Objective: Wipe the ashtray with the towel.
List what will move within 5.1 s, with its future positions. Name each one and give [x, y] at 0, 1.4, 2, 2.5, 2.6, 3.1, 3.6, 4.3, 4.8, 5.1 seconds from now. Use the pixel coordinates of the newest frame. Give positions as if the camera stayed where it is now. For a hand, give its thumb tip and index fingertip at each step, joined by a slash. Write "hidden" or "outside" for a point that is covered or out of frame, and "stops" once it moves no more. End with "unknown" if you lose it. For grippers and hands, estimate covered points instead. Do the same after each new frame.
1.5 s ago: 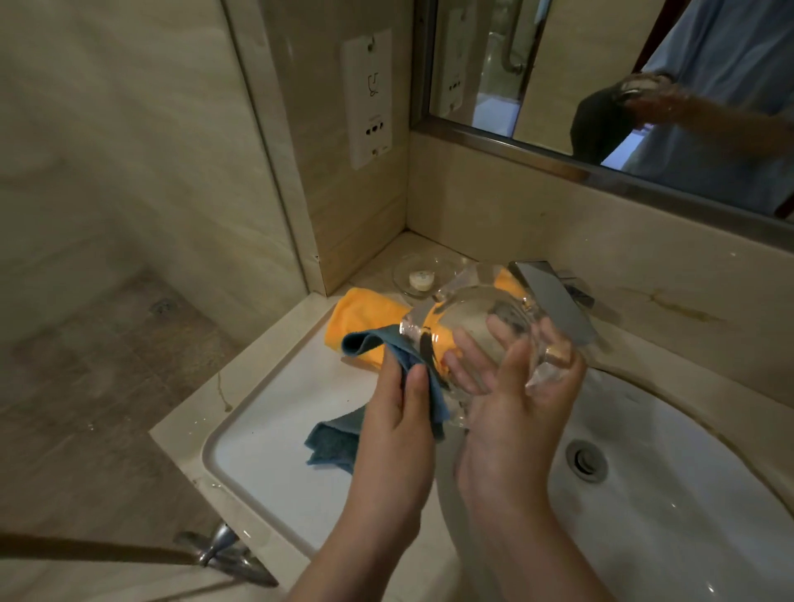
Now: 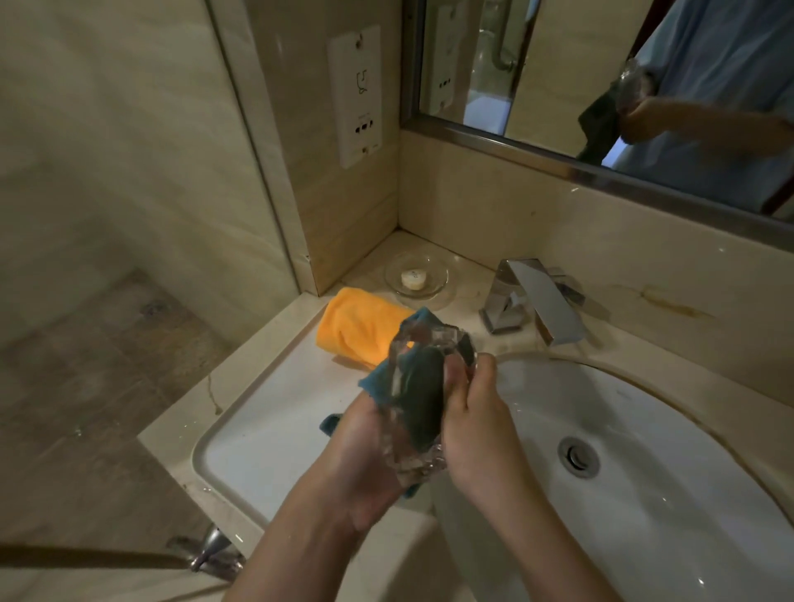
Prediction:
clear glass ashtray: [422, 400] [430, 441] [446, 367] [420, 379] [406, 386] [434, 387] [446, 402] [448, 344] [471, 339] [458, 370]
dark teal towel: [412, 385] [438, 361] [380, 397] [383, 405] [372, 408] [373, 369] [389, 366] [368, 400] [372, 420] [363, 351]
left hand: [413, 359]/[467, 377] [417, 311]/[464, 355] [416, 359]/[447, 353] [386, 380]/[419, 369] [357, 358]/[400, 360] [402, 397]/[409, 351] [468, 410]/[488, 343] [448, 440]/[436, 453] [442, 408]/[442, 411] [413, 363]/[397, 303]
right hand: [453, 347]/[444, 348] [421, 380]/[371, 370] [471, 305]/[384, 312] [470, 322]/[396, 361] [464, 338]/[409, 382] [473, 328]/[432, 322] [474, 334]/[425, 333] [489, 311]/[449, 305] [529, 309]/[500, 295] [512, 335]/[473, 318]

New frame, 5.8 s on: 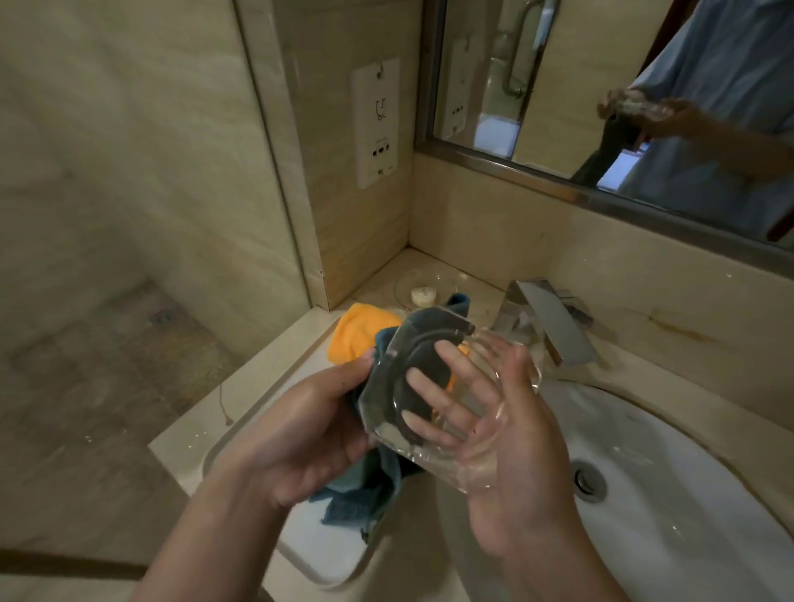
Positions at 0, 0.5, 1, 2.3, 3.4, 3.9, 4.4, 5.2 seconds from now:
clear glass ashtray: [447, 397] [465, 356] [458, 392] [495, 336] hidden hidden [431, 360] [427, 420]
dark teal towel: [378, 447] [397, 410] [370, 337] [400, 441] hidden hidden [416, 413] [442, 389]
left hand: [381, 353]/[428, 359] [386, 371]/[441, 362] [400, 358]/[396, 311] [447, 408]/[438, 363] unknown
right hand: [526, 340]/[463, 327] [475, 340]/[487, 330] [451, 356]/[457, 319] [505, 322]/[514, 296] unknown

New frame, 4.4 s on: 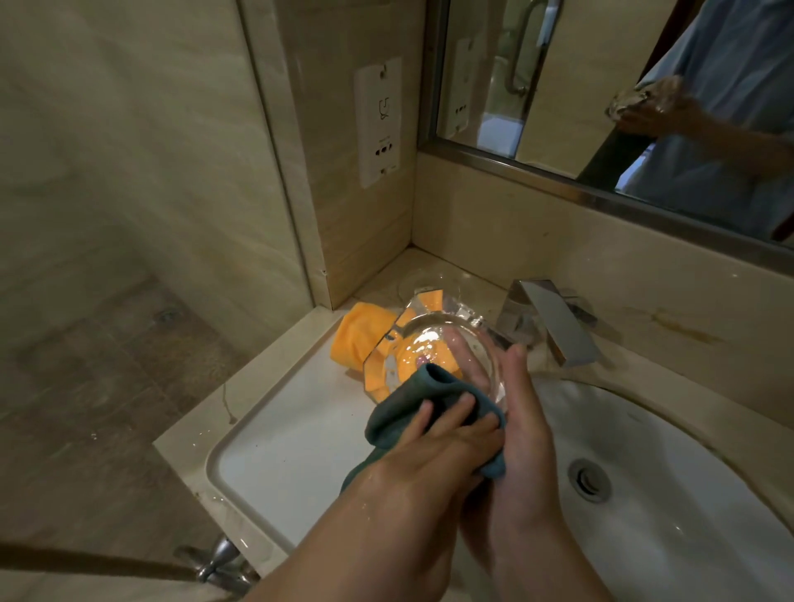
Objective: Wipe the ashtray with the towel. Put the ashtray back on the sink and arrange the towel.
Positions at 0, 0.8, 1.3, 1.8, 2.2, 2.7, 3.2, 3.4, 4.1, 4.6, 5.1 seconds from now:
clear glass ashtray: [434, 360] [430, 419] [439, 437] [496, 433] [502, 488] [385, 517] [297, 484] [291, 482] [288, 489] [301, 487] [301, 487]
dark teal towel: [419, 412] [445, 388] [374, 503] [338, 480] [355, 486] [176, 395] [131, 399] [136, 395] [157, 390] [284, 413] [594, 533]
left hand: [486, 469]/[538, 424] [454, 393]/[511, 349] [421, 334]/[425, 360] [336, 343]/[340, 328] [354, 478]/[354, 409] [187, 375]/[164, 349] [139, 385]/[128, 355] [148, 379]/[130, 351] [177, 371]/[155, 349] [300, 398]/[284, 359] [576, 456]/[557, 410]
right hand: [509, 345]/[439, 338] [496, 384]/[491, 362] [425, 437]/[420, 366] [485, 447]/[489, 378] [504, 489]/[516, 432] [388, 500]/[390, 472] [326, 478]/[337, 456] [318, 476]/[328, 457] [315, 469]/[339, 474] [352, 443]/[357, 450] [604, 548]/[599, 516]

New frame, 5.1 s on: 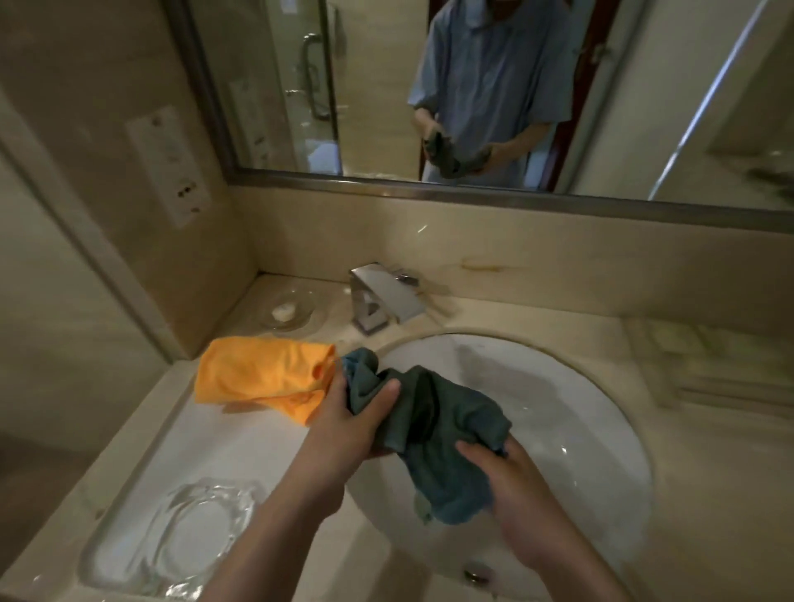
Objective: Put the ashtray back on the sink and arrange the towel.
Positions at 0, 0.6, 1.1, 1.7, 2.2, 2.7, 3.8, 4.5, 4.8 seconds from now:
dark teal towel: [434, 428] [490, 428] [496, 381] [473, 416] [484, 415] [488, 390] [508, 394] [509, 411] [492, 387]
left hand: [397, 376]/[381, 351] [497, 497]/[442, 371] [512, 426]/[518, 348] [445, 337]/[466, 314] [445, 356]/[492, 340] [489, 392]/[491, 319] [465, 336]/[497, 334] [436, 353]/[436, 335] [442, 336]/[457, 312]
right hand: [450, 437]/[443, 417] [485, 392]/[471, 378] [505, 351]/[463, 358] [494, 368]/[473, 381] [503, 349]/[481, 376] [543, 322]/[517, 319] [556, 361]/[540, 361] [574, 348]/[591, 320] [571, 327]/[574, 324]

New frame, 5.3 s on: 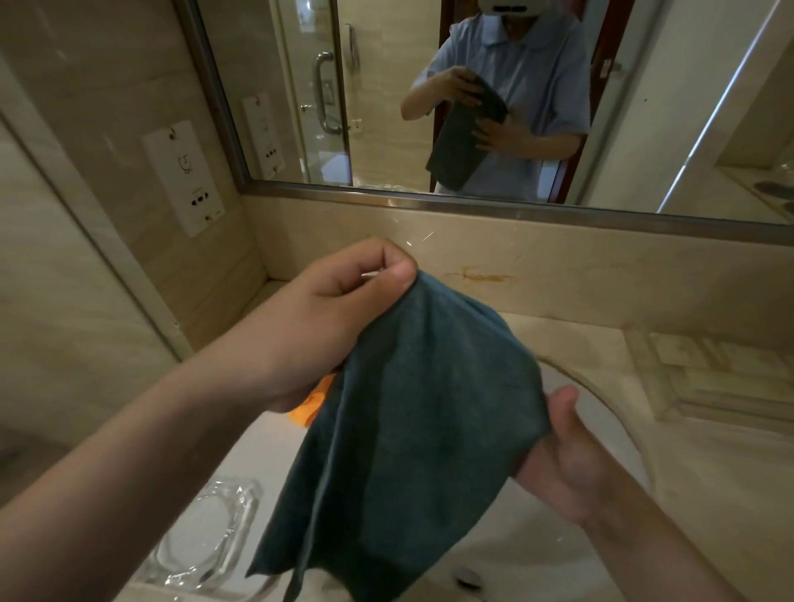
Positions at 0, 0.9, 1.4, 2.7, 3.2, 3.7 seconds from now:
dark teal towel: [416, 434] [408, 556] [395, 553] [401, 435] [291, 419] [244, 421]
left hand: [417, 268]/[430, 303] [387, 505]/[401, 481] [375, 467]/[375, 445] [380, 395]/[401, 399] [239, 454]/[255, 415] [194, 403]/[198, 397]
right hand: [560, 381]/[460, 361] [440, 552]/[438, 553] [441, 522]/[448, 520] [380, 400]/[378, 403] [314, 359]/[300, 356] [294, 429]/[288, 431]

